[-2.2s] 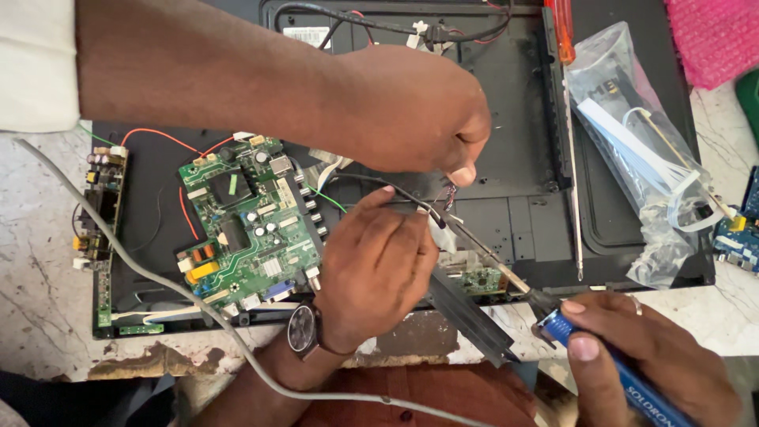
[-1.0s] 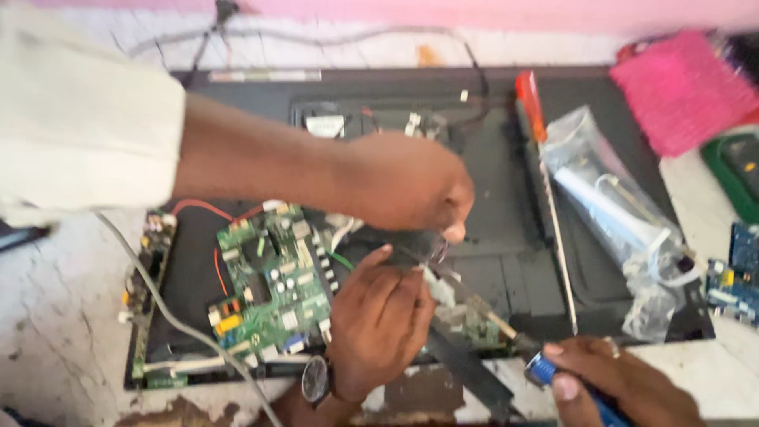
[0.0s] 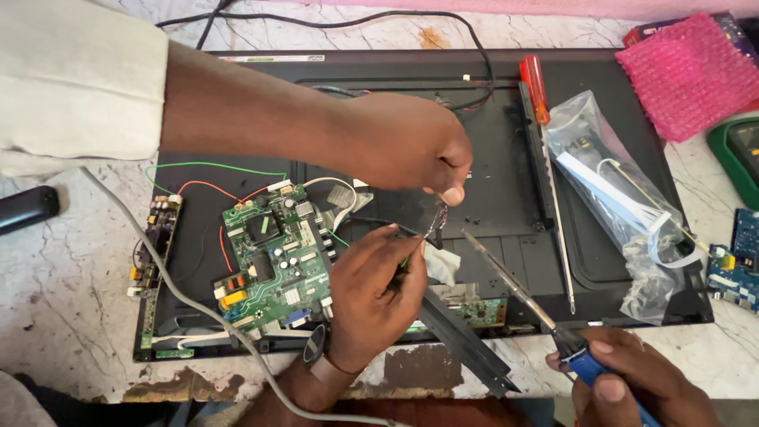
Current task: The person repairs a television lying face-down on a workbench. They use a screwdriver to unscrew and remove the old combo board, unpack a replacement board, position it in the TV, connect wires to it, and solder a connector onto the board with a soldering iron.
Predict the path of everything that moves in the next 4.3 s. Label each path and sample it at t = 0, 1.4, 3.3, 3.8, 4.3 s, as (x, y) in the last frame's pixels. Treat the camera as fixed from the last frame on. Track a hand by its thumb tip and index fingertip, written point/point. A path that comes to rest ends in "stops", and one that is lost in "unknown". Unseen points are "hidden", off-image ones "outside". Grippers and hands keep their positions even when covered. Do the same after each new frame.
blue-handled soldering iron: (578, 358) (173, 344) hidden hidden hidden
left hand: (420, 252)/(417, 239) (436, 247)/(431, 228) outside outside (433, 263)/(429, 257)
right hand: (606, 376)/(603, 344) (137, 395)/(87, 380) outside outside outside

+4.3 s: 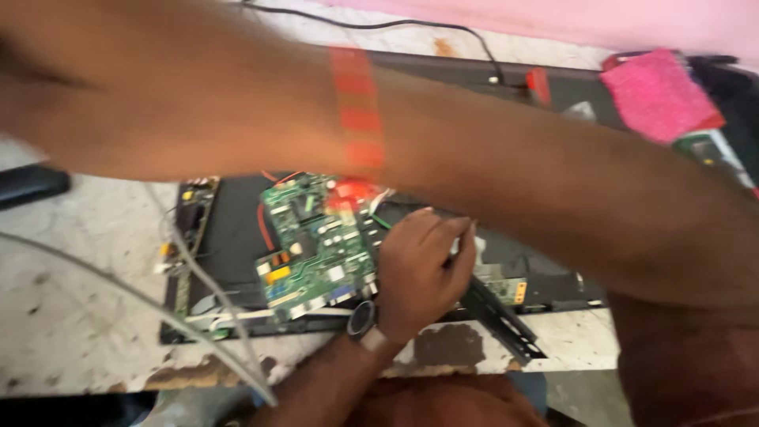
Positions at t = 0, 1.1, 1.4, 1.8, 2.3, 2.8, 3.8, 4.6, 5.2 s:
left hand: (461, 245)/(458, 239) (459, 232)/(462, 217) (464, 236)/(462, 216) (459, 236)/(462, 215) (456, 232)/(457, 216) (456, 232)/(454, 218) stops
right hand: (88, 82)/(65, 67) (479, 217)/(467, 196) (480, 219)/(470, 195) (485, 215)/(470, 189) (469, 232)/(465, 188) (466, 229)/(462, 194) (474, 214)/(460, 197) stops

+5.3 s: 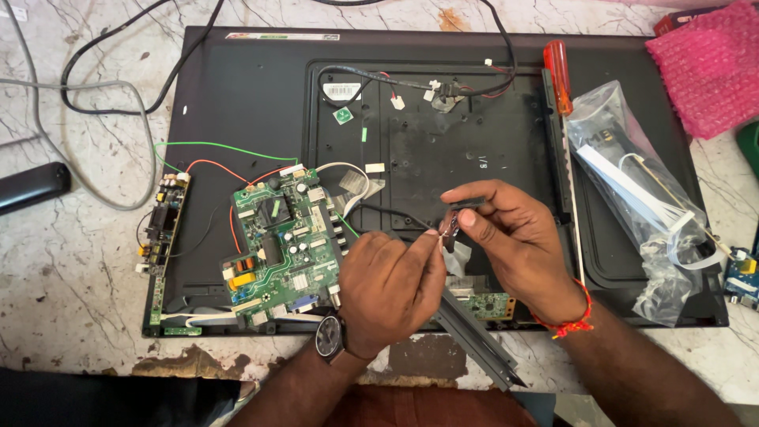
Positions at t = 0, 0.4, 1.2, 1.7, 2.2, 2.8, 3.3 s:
black cable with multi-pin connector: (449, 227) (447, 225) (437, 218) (435, 218) (441, 216) (437, 215) (430, 222)
right hand: (468, 216)/(450, 196) (462, 224)/(447, 197) (452, 238)/(450, 193) (453, 230)/(453, 205) (455, 228)/(448, 203) (450, 232)/(441, 208) (444, 238)/(435, 214)

